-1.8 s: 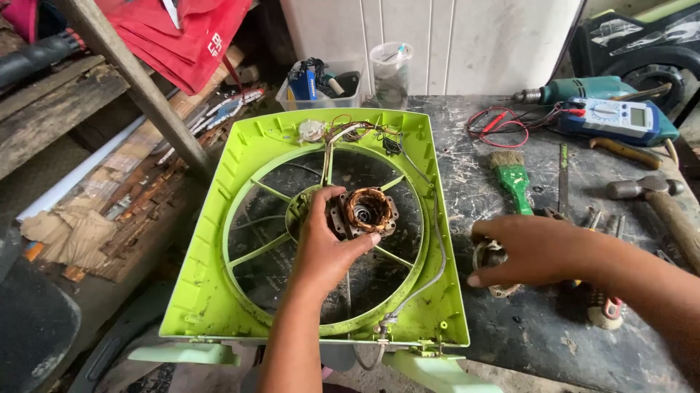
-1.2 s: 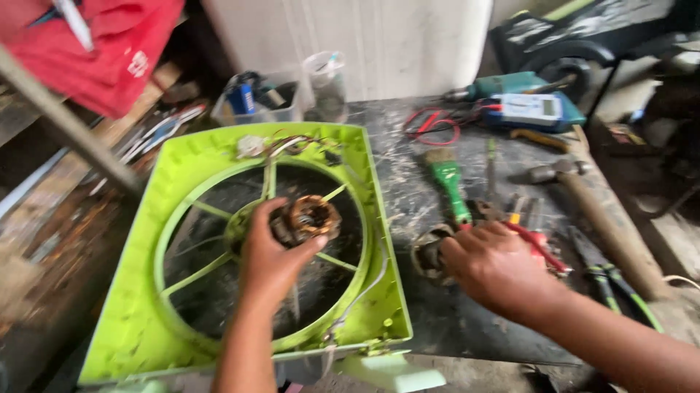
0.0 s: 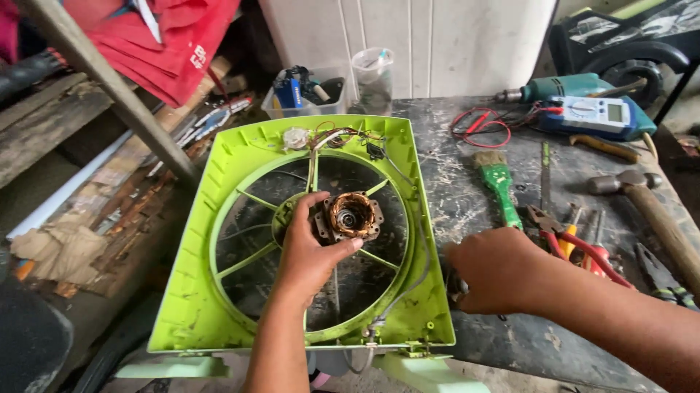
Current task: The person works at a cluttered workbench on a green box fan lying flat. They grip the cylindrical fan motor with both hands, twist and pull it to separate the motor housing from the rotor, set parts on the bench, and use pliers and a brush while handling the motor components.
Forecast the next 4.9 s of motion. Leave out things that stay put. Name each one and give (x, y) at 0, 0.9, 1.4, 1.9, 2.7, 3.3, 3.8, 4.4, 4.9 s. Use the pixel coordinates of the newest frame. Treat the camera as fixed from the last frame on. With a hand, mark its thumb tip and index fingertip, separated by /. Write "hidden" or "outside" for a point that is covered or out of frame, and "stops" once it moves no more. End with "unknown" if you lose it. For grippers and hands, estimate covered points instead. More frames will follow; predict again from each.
fan motor stator with copper windings: (349, 217) (330, 208) (329, 212) (308, 217) (317, 216) (297, 214) (304, 216) stops
metal motor end cover with rotor shaft: (459, 277) (496, 207) (356, 176) (340, 197) (333, 191) (316, 185) (325, 188) stops
left hand: (358, 246)/(322, 197) (341, 229)/(310, 198) (346, 232)/(316, 200) (336, 230)/(306, 202) (338, 233)/(314, 209) (329, 226)/(296, 202) (327, 232)/(296, 206) stops
right hand: (465, 300)/(470, 273) (524, 193)/(532, 200) (354, 209)/(358, 153) (338, 236)/(339, 177) (323, 180)/(321, 176) (306, 173)/(297, 167) (319, 175)/(311, 170) (325, 173)/(318, 169) (320, 177)/(328, 176)

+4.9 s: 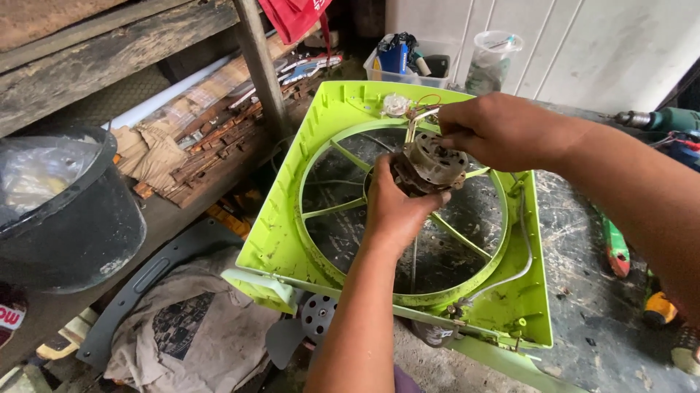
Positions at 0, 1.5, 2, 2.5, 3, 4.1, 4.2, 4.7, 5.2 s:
fan motor stator with copper windings: (416, 177) (452, 188) (447, 184) (451, 185) (449, 181) stops
metal motor end cover with rotor shaft: (437, 159) (474, 179) (472, 174) (479, 171) (472, 169) (468, 168) stops
left hand: (448, 197)/(406, 165) (475, 217)/(448, 165) (471, 211)/(442, 161) (475, 212)/(447, 163) (479, 205)/(445, 156) (476, 203)/(443, 158) stops
right hand: (447, 140)/(452, 142) (498, 171)/(491, 167) (496, 164)/(495, 164) (505, 149)/(503, 149) (493, 153)/(494, 148) (489, 152)/(486, 145) (489, 154)/(487, 147) (482, 154)/(496, 158) (477, 156)/(494, 159)

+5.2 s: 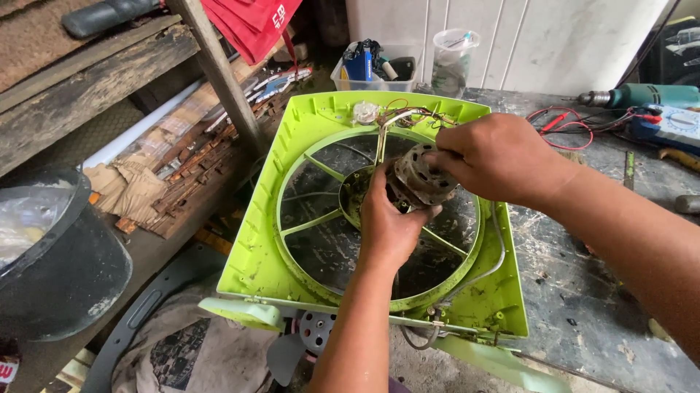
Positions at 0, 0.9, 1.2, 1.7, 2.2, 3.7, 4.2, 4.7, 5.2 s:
left hand: (438, 208)/(403, 162) (454, 216)/(414, 166) (457, 215)/(416, 171) (455, 205)/(407, 170) (444, 211)/(403, 164) (446, 205)/(407, 168) (442, 215)/(407, 170) stops
right hand: (436, 158)/(453, 159) (436, 217)/(433, 141) (436, 217)/(435, 145) (426, 219)/(434, 152) (432, 219)/(436, 139) (443, 200)/(424, 143) (441, 201)/(418, 139) (434, 203)/(421, 142) (439, 208)/(422, 147)

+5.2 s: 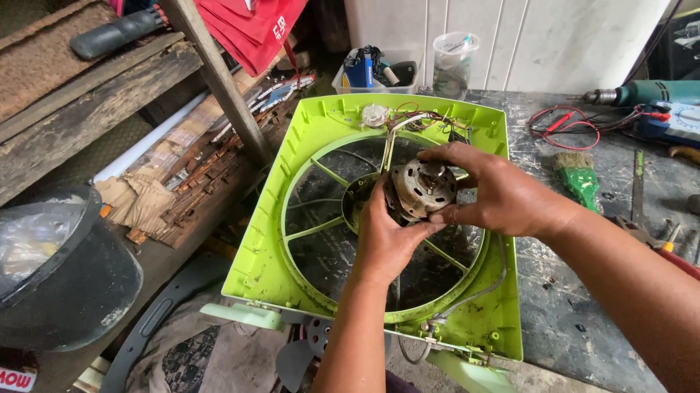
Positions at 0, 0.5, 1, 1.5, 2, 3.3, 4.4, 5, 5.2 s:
fan motor stator with copper windings: (409, 199) (402, 190) (399, 186) (403, 189) (415, 195) (422, 197) (414, 208) (412, 212) (415, 205)
metal motor end cover with rotor shaft: (424, 186) (419, 178) (414, 177) (417, 199) (432, 203) (443, 204) (431, 212) (430, 216) (434, 211)
left hand: (440, 225)/(403, 179) (440, 212)/(395, 166) (432, 220)/(386, 153) (424, 219)/(397, 182) (434, 230)/(417, 184) (443, 224)/(422, 172) (397, 190)/(418, 176) (388, 189)/(421, 181) (435, 211)/(420, 172)
right hand: (440, 217)/(421, 157) (431, 212)/(415, 144) (421, 218)/(426, 145) (443, 213)/(440, 165) (447, 214)/(448, 174) (437, 224)/(446, 186) (424, 243)/(439, 177) (423, 245)/(438, 183) (429, 240)/(440, 178)

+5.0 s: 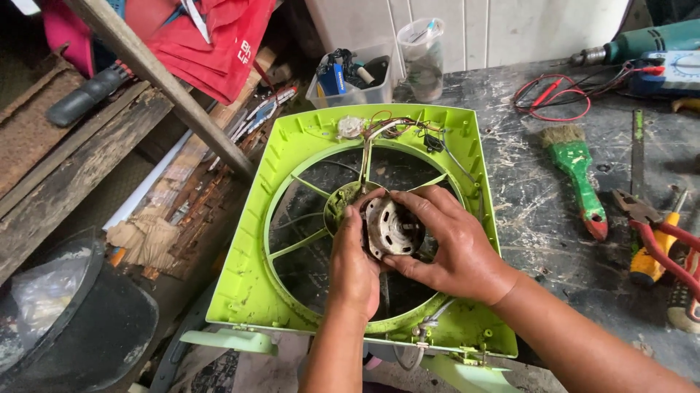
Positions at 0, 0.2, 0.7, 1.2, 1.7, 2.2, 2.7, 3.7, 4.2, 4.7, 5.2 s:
fan motor stator with copper windings: (375, 226) (375, 220) (385, 217) (367, 222) (376, 219) (379, 213) (388, 217) (402, 214) (397, 209) (399, 213) (407, 213)
metal motor end cover with rotor shaft: (394, 227) (396, 222) (403, 217) (390, 219) (399, 218) (403, 215) (411, 221) (420, 222) (415, 217) (415, 220) (423, 221)
left hand: (346, 208)/(384, 191) (391, 225)/(380, 183) (417, 235)/(391, 188) (407, 235)/(367, 193) (410, 236)/(376, 190) (415, 228)/(377, 198) (424, 231)/(386, 197) (420, 243)/(396, 196) (417, 235)/(389, 192) (420, 237)/(392, 193) (423, 238)/(401, 192)
right hand: (390, 259)/(396, 193) (394, 253)/(397, 188) (405, 230)/(393, 198) (428, 208)/(431, 227) (432, 234)/(430, 226) (436, 235)/(437, 236) (434, 235)/(437, 247) (431, 243)/(442, 252) (432, 245)/(441, 253) (427, 244)/(445, 260) (432, 246)/(444, 260)

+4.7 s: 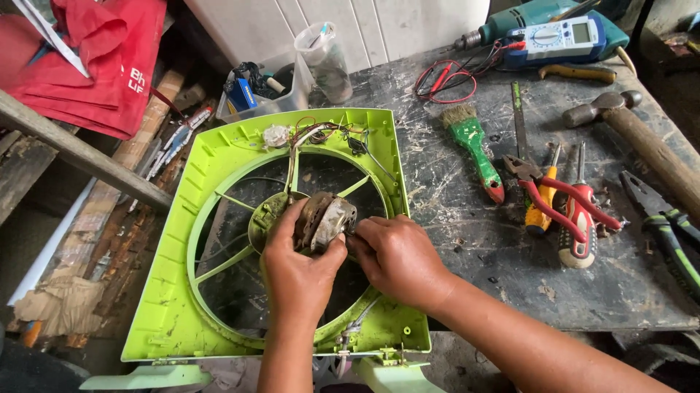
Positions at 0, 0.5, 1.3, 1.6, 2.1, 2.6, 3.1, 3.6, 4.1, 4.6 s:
right hand: (352, 244)/(371, 255) (357, 244)/(370, 256) (357, 246)/(370, 254) (364, 249)/(366, 248) (359, 255)/(364, 226) (362, 245)/(363, 240) (357, 240)/(362, 247) stops

